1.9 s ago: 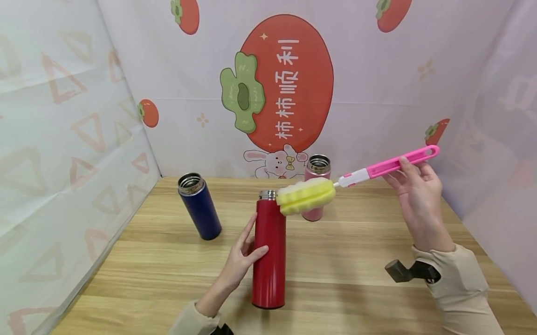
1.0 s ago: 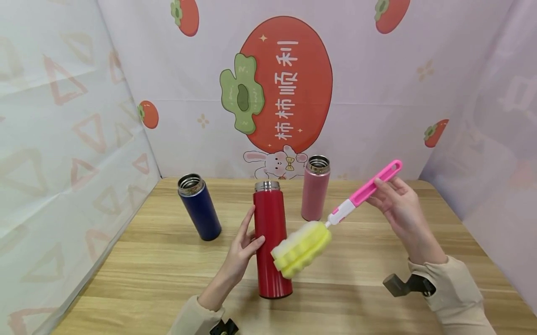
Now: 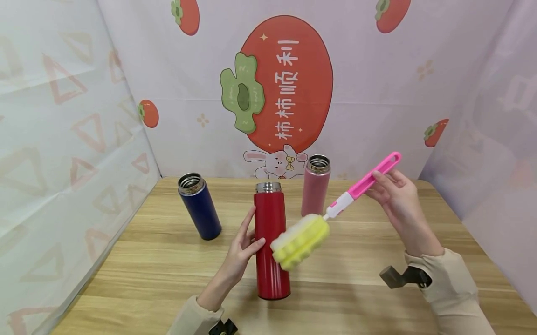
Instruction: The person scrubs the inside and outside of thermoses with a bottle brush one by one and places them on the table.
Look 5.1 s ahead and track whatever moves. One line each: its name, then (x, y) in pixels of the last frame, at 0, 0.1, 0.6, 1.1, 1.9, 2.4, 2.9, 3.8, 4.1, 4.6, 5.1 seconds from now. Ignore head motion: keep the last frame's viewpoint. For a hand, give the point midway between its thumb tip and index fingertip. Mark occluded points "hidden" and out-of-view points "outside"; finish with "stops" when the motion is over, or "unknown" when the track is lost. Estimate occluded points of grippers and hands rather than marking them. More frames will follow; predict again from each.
red thermos: (271, 241) (270, 243) (272, 245) (271, 244) (256, 218) (247, 206) (246, 207) (251, 202) (248, 201) (244, 202) (242, 206)
sponge bottle brush with pink handle: (338, 206) (339, 199) (346, 180) (352, 174) (350, 205) (348, 224) (343, 224) (324, 231) (325, 232) (339, 229) (348, 225)
left hand: (259, 224) (259, 224) (259, 226) (260, 226) (240, 204) (229, 196) (228, 197) (231, 196) (229, 195) (224, 197) (221, 200)
right hand: (378, 171) (381, 167) (393, 155) (403, 150) unknown

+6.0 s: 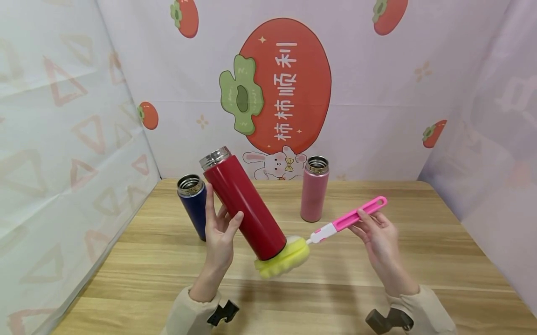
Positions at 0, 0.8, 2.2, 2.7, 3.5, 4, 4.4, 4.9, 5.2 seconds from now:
sponge bottle brush with pink handle: (323, 234) (334, 231) (362, 232) (374, 235) (376, 236) (375, 237) (376, 237) (379, 237) (382, 237)
left hand: (224, 199) (222, 201) (232, 204) (236, 202) (234, 202) (233, 208) (231, 209) (227, 212) (221, 213)
right hand: (362, 210) (374, 210) (407, 214) (420, 217) (422, 217) (421, 217) (422, 217) (426, 218) (429, 218)

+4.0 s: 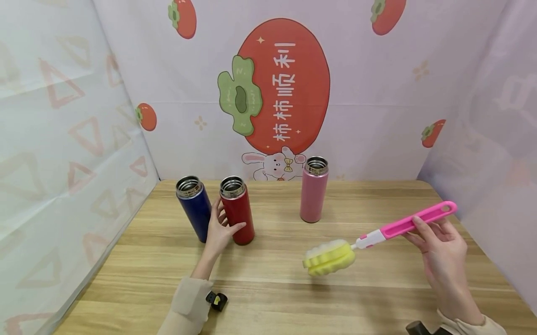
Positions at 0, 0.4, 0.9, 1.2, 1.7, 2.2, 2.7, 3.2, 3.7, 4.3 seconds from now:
sponge bottle brush with pink handle: (375, 237) (376, 238) (379, 238) (381, 237) (390, 238) (396, 239) (402, 240) (410, 240) stops
left hand: (232, 210) (231, 211) (226, 213) (220, 215) (245, 217) (278, 209) (298, 192) (306, 185) (312, 183) (313, 184)
right hand: (421, 218) (422, 217) (425, 218) (428, 218) (438, 220) (446, 221) (454, 223) (464, 226) stops

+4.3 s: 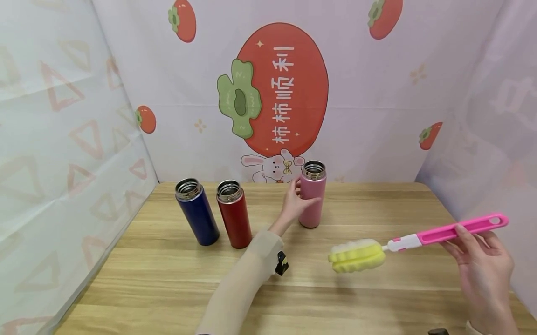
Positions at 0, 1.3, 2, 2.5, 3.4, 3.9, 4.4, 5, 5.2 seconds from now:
pink thermos: (312, 195) (295, 236) (289, 247) stops
sponge bottle brush with pink handle: (412, 241) (409, 222) (408, 189) (380, 176) (322, 153) (297, 160) (289, 174) (288, 188) (289, 191)
left hand: (312, 186) (295, 229) (288, 241) stops
right hand: (466, 226) (465, 205) (470, 171) (436, 149) (341, 100) (296, 117) (287, 140) (287, 164) (290, 168)

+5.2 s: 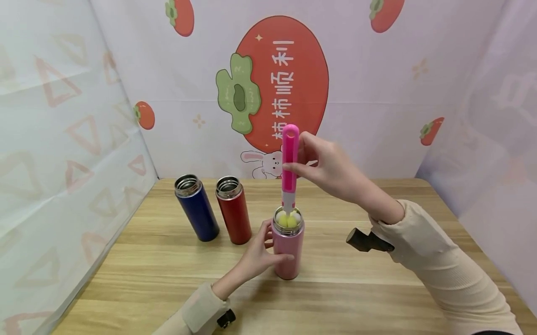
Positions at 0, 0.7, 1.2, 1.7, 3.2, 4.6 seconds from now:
pink thermos: (288, 244) (288, 244) (281, 244) (271, 246) (255, 254) (267, 252)
sponge bottle brush with pink handle: (289, 188) (291, 215) (306, 219) (309, 228) (348, 226) (309, 237)
left hand: (286, 237) (288, 239) (288, 242) (282, 247) (267, 256) (279, 254)
right hand: (289, 165) (291, 196) (321, 204) (336, 215) (401, 207) (340, 229)

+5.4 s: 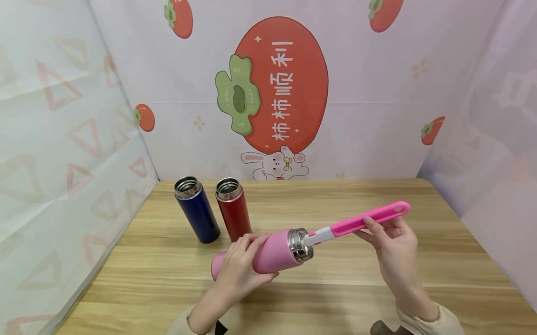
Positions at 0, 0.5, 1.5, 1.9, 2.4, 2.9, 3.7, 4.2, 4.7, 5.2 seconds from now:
pink thermos: (263, 255) (256, 255) (251, 259) (251, 259) (252, 258) (262, 258) (262, 258) (260, 258) (255, 258) (255, 260)
sponge bottle brush with pink handle: (327, 233) (339, 229) (351, 225) (339, 228) (331, 232) (311, 242) (318, 239) (339, 232) (354, 228) (342, 229)
right hand: (372, 218) (388, 213) (400, 207) (388, 210) (377, 214) (345, 233) (362, 224) (391, 217) (407, 214) (392, 212)

